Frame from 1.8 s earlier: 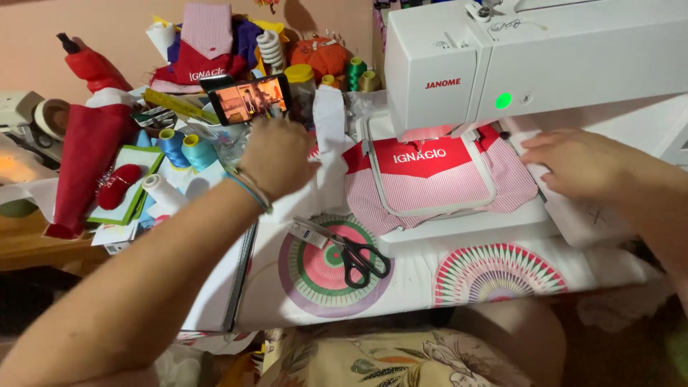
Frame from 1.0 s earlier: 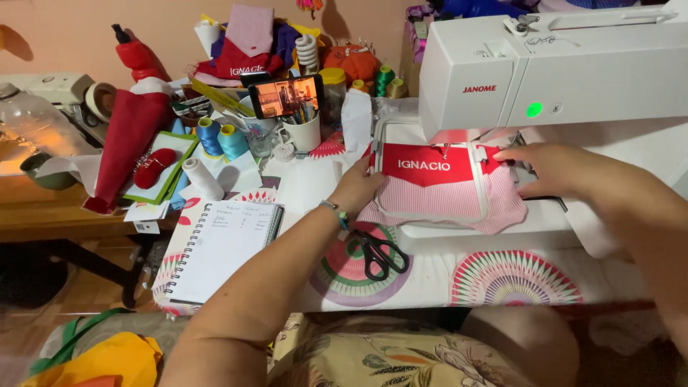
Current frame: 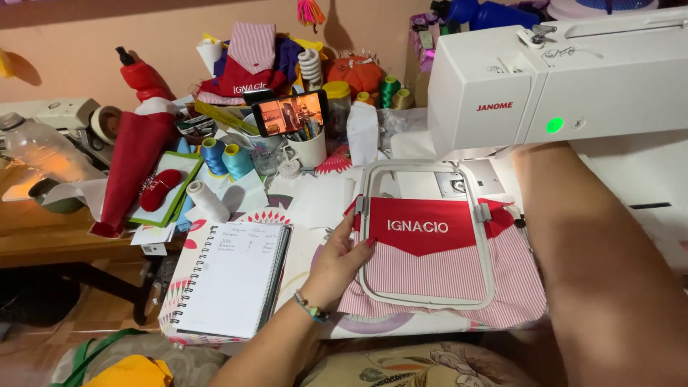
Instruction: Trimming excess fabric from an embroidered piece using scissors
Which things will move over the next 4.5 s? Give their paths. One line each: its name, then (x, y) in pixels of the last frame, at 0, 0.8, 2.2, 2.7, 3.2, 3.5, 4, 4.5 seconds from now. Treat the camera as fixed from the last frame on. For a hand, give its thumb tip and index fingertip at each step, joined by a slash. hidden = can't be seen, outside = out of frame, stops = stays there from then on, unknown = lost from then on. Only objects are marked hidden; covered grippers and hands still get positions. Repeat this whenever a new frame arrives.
red and pink striped embroidered fabric: (430, 253) (412, 259) (427, 301) (375, 309) (349, 310) (306, 298) (331, 281) (342, 285)
outer embroidery hoop with bracket: (424, 233) (401, 238) (412, 278) (359, 286) (335, 289) (295, 283) (307, 263) (284, 263)
inner embroidery hoop frame: (424, 233) (401, 238) (412, 278) (359, 286) (335, 290) (295, 283) (306, 264) (298, 264)
spiral notebook: (234, 279) (234, 279) (251, 287) (254, 281) (152, 298) (158, 316) (228, 308) (257, 287)
small grey hoop clip: (360, 205) (336, 215) (346, 261) (299, 284) (280, 283) hidden hidden hidden
small grey hoop clip: (483, 213) (459, 214) (467, 239) (408, 245) (386, 252) (343, 248) (328, 240) (325, 241)
left hand: (367, 241)/(354, 208) (351, 256)/(337, 220) (249, 287)/(207, 277) (234, 264)/(221, 261) (104, 318)/(120, 293) (97, 337)/(107, 317) (178, 309)/(184, 299) (218, 283)/(222, 275)
right hand: (466, 109)/(476, 114) (481, 151)/(491, 154) (498, 240)/(498, 252) (438, 271)/(418, 255) (413, 283)/(397, 263) (358, 270)/(358, 253) (368, 284)/(368, 251) (387, 323)/(374, 295)

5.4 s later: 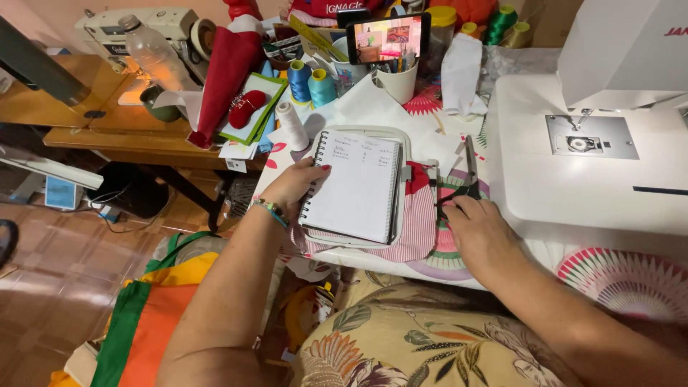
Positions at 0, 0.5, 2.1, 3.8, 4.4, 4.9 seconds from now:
spiral notebook: (353, 185) (356, 187) (355, 187) outside outside hidden
left hand: (333, 174)/(334, 171) (329, 178)/(318, 154) (316, 206)/(310, 187) (408, 286)/(437, 266) (378, 282)/(405, 263) (381, 283)/(410, 261)
right hand: (450, 224)/(446, 211) (440, 233)/(436, 218) (560, 254)/(529, 209) outside outside unknown

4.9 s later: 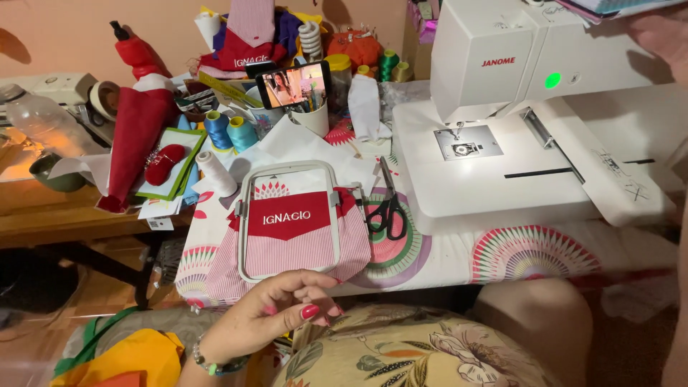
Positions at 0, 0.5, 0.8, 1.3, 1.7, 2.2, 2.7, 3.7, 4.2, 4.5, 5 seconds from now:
red and pink striped embroidered fabric: (290, 239) (290, 239) (238, 249) (265, 240) (284, 238) (284, 238) (276, 238) (292, 249) stops
outer embroidery hoop with bracket: (289, 221) (289, 221) (277, 221) (282, 224) (286, 225) (286, 225) (286, 221) (290, 237) (286, 209) stops
inner embroidery hoop frame: (289, 221) (289, 221) (277, 221) (282, 224) (286, 225) (286, 225) (286, 222) (282, 226) (434, 241) (482, 228) (484, 195)
small grey hoop clip: (241, 209) (241, 209) (241, 209) (237, 206) (241, 187) hidden hidden hidden hidden hidden hidden
small grey hoop clip: (334, 199) (334, 199) (334, 199) (332, 196) (339, 144) hidden hidden hidden hidden hidden hidden
left hand: (312, 310)/(337, 283) (241, 257)/(236, 240) (239, 233)/(223, 231) (233, 203)/(230, 220) (242, 182)/(238, 197) (323, 124)/(315, 141) (239, 235)/(233, 231) (280, 307)/(269, 274) (389, 184)/(388, 154) (419, 57)/(442, 81) (425, 44)/(434, 53)

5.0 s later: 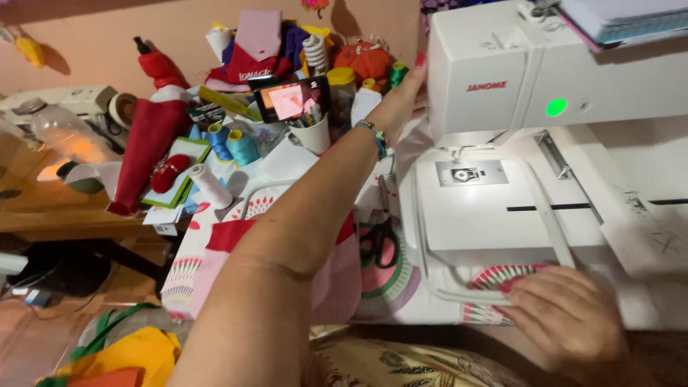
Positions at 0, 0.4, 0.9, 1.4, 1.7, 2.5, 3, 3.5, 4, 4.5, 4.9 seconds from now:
red and pink striped embroidered fabric: (328, 263) (328, 263) (324, 261) (314, 274) (322, 275) (320, 281) (317, 280) (299, 279) (294, 280) (290, 279) (285, 280)
inner embroidery hoop frame: (489, 224) (468, 200) (448, 178) stops
black-handled scissors: (383, 229) (383, 229) (371, 218) (387, 255) (416, 283) (354, 276) (352, 270) (347, 273) (324, 267) stops
left hand: (422, 61)/(439, 68) (260, 257)/(264, 236) (280, 244)/(276, 216) (282, 246)/(274, 235) (273, 243)/(272, 223) (284, 250)/(276, 255) (289, 246)/(282, 251) (267, 243)/(258, 248) (274, 240)/(257, 249) (277, 241)/(264, 248) (277, 241)/(263, 248)

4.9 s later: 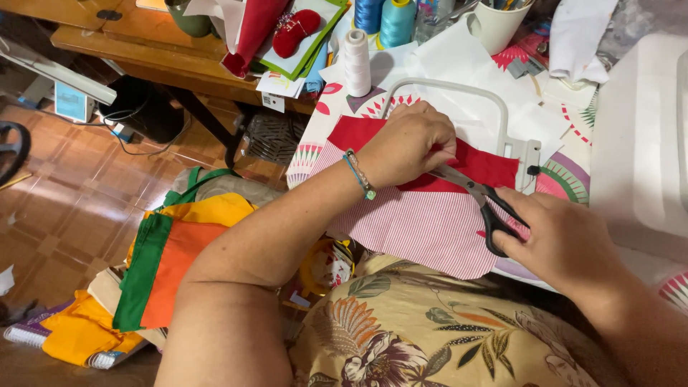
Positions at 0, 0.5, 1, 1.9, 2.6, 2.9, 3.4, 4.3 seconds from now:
red and pink striped embroidered fabric: (417, 198) (408, 196) (421, 199) (402, 194) (442, 205) (476, 209) (465, 210) (507, 138)
black-handled scissors: (484, 198) (570, 201) (567, 209) (573, 232) (577, 235) (579, 233) (577, 231) (507, 235)
white stabilizer offcut: hidden hidden hidden hidden hidden (387, 166) (382, 184) (422, 162)
left hand: (457, 157)/(439, 161) (297, 95)/(293, 100) (395, 147)/(405, 108) (363, 140)/(335, 128) (428, 163)/(440, 137) (473, 215)/(484, 190) (414, 179)/(426, 129) (455, 129)/(457, 122)
right hand: (500, 239)/(498, 196) (560, 244)/(578, 195) (560, 257)/(573, 202) (581, 278)/(577, 223) (581, 280)/(577, 224) (585, 280)/(579, 225) (574, 283)/(580, 225) (528, 279)/(509, 233)

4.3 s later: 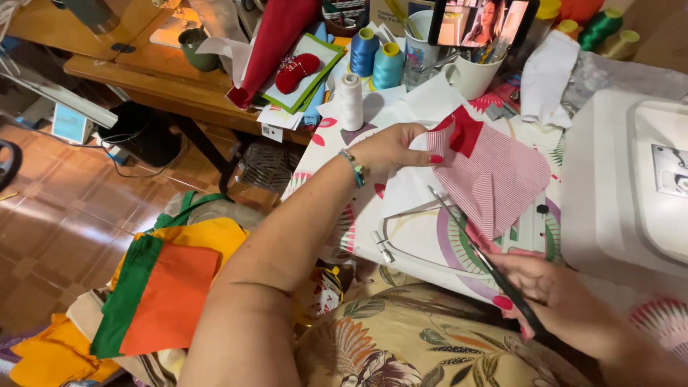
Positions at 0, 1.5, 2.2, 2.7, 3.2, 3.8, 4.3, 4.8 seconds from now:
red and pink striped embroidered fabric: (484, 172) (484, 177) (484, 174) (486, 171) (479, 169) (483, 170) (483, 178) (529, 110)
black-handled scissors: (486, 261) (473, 230) (465, 222) (459, 215) (455, 211) (454, 206) (534, 269) (644, 315)
white stabilizer offcut: (409, 191) (417, 195) (416, 195) (417, 196) (414, 198) (404, 205) stops
left hand: (438, 162)/(440, 156) (426, 152)/(439, 151) (416, 133)/(433, 143) (412, 125)/(433, 139) (409, 104)/(435, 130) (405, 122)/(438, 171) (418, 176)/(442, 147) (522, 89)/(514, 69)
right hand: (506, 303)/(488, 259) (487, 258)/(468, 238) (490, 247)/(467, 222) (488, 236)/(460, 212) (454, 237)/(455, 205) (459, 238)/(457, 204) (540, 326)/(530, 269) (630, 373)/(630, 308)

